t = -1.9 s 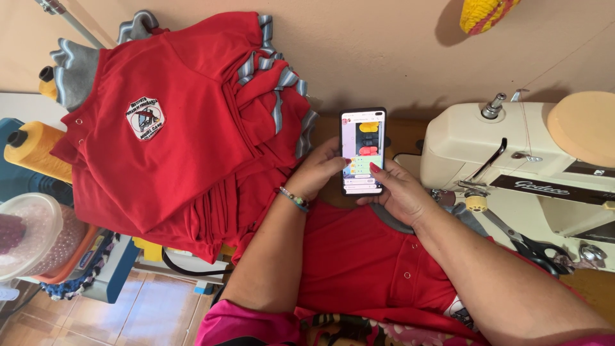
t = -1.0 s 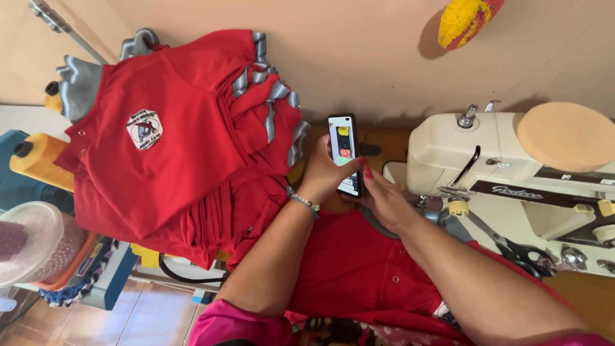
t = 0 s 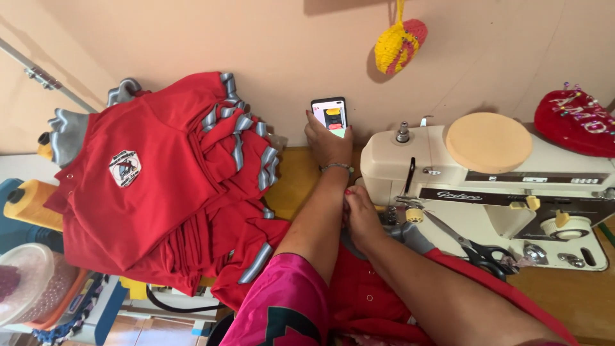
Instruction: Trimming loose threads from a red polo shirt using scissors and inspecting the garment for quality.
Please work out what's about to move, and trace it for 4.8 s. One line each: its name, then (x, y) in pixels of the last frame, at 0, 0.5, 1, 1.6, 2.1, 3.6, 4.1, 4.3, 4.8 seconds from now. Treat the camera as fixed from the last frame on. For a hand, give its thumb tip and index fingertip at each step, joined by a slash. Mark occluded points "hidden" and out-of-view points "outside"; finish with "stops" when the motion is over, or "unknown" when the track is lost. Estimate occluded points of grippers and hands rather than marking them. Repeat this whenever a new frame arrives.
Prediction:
black smartphone: (331, 122) (330, 126) (320, 131) stops
red polo shirt with grey collar: (360, 296) (360, 296) (355, 290) (371, 290) (371, 289) (374, 316) (372, 317) (376, 316) (376, 321)
left hand: (347, 129)/(309, 113) (338, 146)/(300, 121) (295, 253)/(286, 229) (326, 228)/(324, 212) (340, 225)/(347, 220) (295, 298)/(295, 298) (303, 283)/(308, 291) (300, 272)/(305, 281) (301, 294)/(306, 266)
right hand: (347, 192)/(345, 199) (330, 196)/(330, 205) (332, 235)/(327, 233) (418, 260)/(422, 236) (412, 271)/(410, 257) (425, 337)/(425, 331) (444, 310)/(438, 301) (441, 307)/(431, 289) (423, 318)/(430, 295)

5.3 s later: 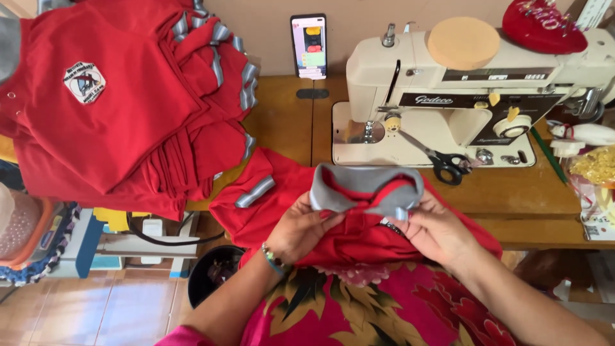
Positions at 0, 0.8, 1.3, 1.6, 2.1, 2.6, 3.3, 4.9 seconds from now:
left hand: (330, 215)/(327, 198) (331, 188)/(326, 178) (371, 206)/(369, 203) (341, 182)/(345, 168) (320, 167)/(327, 164) (303, 173)/(328, 161) (316, 145)/(320, 145) outside
right hand: (402, 215)/(402, 194) (407, 211)/(397, 198) (407, 214)/(402, 207) (427, 189)/(422, 175) (416, 181)/(405, 173) (433, 198)/(416, 159) (449, 179)/(442, 172) outside

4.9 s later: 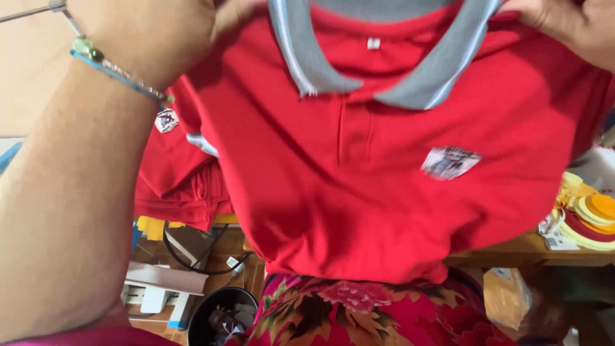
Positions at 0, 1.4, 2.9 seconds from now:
red polo shirt with grey collar: (370, 159) (371, 231) (363, 243)
left hand: (267, 21)/(217, 36) (367, 263)/(371, 238) (283, 273)/(287, 267)
right hand: (472, 45)/(505, 21) (357, 208)/(363, 200) (460, 298)/(450, 292)

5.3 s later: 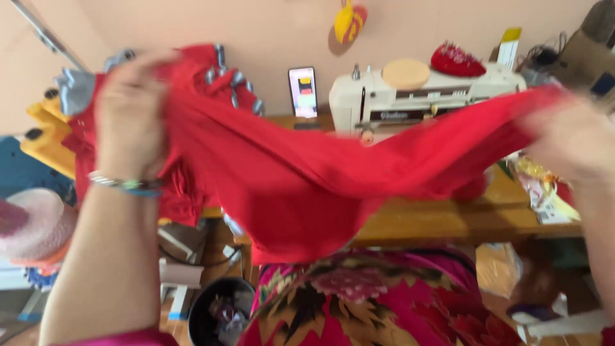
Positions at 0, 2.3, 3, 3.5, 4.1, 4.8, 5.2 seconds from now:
red polo shirt with grey collar: (327, 178) (391, 176) (340, 194) (357, 190) (348, 192) (347, 189) (358, 217)
left hand: (174, 80)/(191, 62) (197, 97)/(195, 109) (262, 243)/(263, 224) (241, 238)/(231, 233) (255, 177)/(254, 167) (251, 146)/(246, 144) (163, 170)/(171, 172)
right hand: (500, 118)/(471, 118) (545, 76)/(577, 73) (450, 229)/(437, 214) (465, 216)/(478, 214) (431, 160)/(427, 156) (425, 147)/(426, 143) (530, 135)/(529, 128)

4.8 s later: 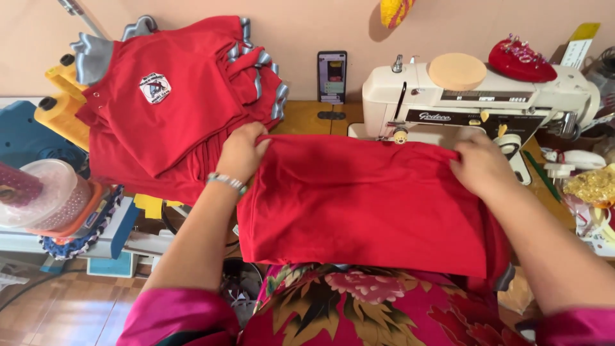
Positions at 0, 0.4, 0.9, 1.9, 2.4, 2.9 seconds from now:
red polo shirt with grey collar: (365, 204) (377, 247) (316, 245) outside outside outside
left hand: (268, 143)/(263, 140) (171, 170)/(180, 171) (301, 175)/(324, 159) outside outside (240, 322)/(244, 327)
right hand: (456, 161)/(457, 156) (587, 167)/(586, 157) (324, 186)/(338, 146) unknown

